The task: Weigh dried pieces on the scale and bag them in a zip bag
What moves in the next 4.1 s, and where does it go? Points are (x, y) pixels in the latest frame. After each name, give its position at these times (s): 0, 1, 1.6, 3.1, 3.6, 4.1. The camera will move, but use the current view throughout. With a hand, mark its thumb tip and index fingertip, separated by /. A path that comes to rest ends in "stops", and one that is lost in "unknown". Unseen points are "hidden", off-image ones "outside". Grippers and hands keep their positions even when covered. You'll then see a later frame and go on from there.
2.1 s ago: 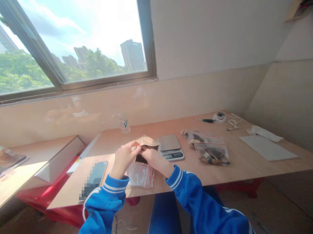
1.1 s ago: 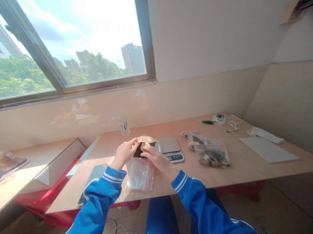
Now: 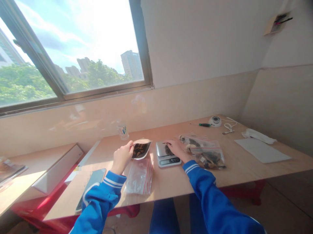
left hand: (133, 145)/(133, 146) (133, 147)/(133, 146) (133, 148)/(133, 148) (136, 152)/(136, 150) (133, 160)/(133, 155) (133, 156)/(133, 154)

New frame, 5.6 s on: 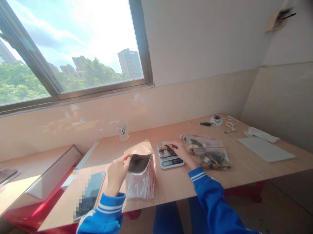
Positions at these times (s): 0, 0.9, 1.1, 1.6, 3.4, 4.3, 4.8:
brown paper pouch with red label: (140, 157) (140, 158) (140, 158) (140, 158) (144, 153) (138, 143) (135, 141)
left hand: (129, 156)/(130, 154) (129, 157)/(130, 156) (129, 157)/(130, 156) (130, 157)/(131, 156) (142, 163)/(141, 161) (129, 135)/(126, 131) (144, 158)/(144, 155)
right hand: (170, 146)/(166, 144) (167, 152)/(164, 153) (168, 153)/(164, 153) (166, 153)/(163, 149) unknown

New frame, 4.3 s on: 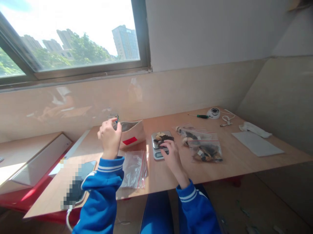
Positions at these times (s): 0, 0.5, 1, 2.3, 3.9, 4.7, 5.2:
clear zip bag: hidden (134, 168) (134, 168) (132, 168) (148, 180) (156, 175) (159, 178)
left hand: (119, 126)/(117, 121) (136, 151)/(136, 147) (141, 158)/(143, 158) (137, 168)/(136, 172) (135, 170)/(137, 163) (147, 164)/(145, 158) (150, 165)/(148, 157)
right hand: (163, 149)/(161, 147) (159, 145)/(158, 145) (175, 147)/(172, 146) (178, 153)/(174, 151) (166, 153)/(162, 153) (167, 144)/(162, 137) (168, 139)/(163, 136)

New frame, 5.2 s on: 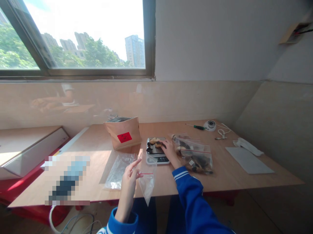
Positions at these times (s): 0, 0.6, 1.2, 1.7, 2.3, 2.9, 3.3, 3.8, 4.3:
clear zip bag: (146, 179) (149, 177) (147, 175) (144, 177) (141, 177) (140, 180) (137, 169) (145, 169) (144, 167)
handful of brown dried pieces: (157, 144) (158, 140) (144, 166) (143, 168) (141, 168) (140, 176) (139, 161) (144, 161) (141, 162)
handful of brown dried pieces: hidden (150, 147) (150, 147) (151, 147) (161, 146) (161, 145) (161, 145) (146, 145) (143, 163)
left hand: (140, 168)/(140, 160) (143, 169)/(142, 158) (143, 169)/(138, 159) (140, 169)/(136, 162) (137, 170)/(133, 164) (137, 169)/(137, 166) (132, 157)/(132, 160) (137, 158)/(137, 161) (133, 159)/(134, 162)
right hand: (162, 145)/(158, 141) (159, 143)/(155, 138) (146, 155)/(142, 153) (149, 148)/(154, 139) (160, 145)/(160, 142) (161, 144)/(160, 143) (161, 144)/(160, 143) (145, 143)/(144, 147) (142, 151)/(139, 152)

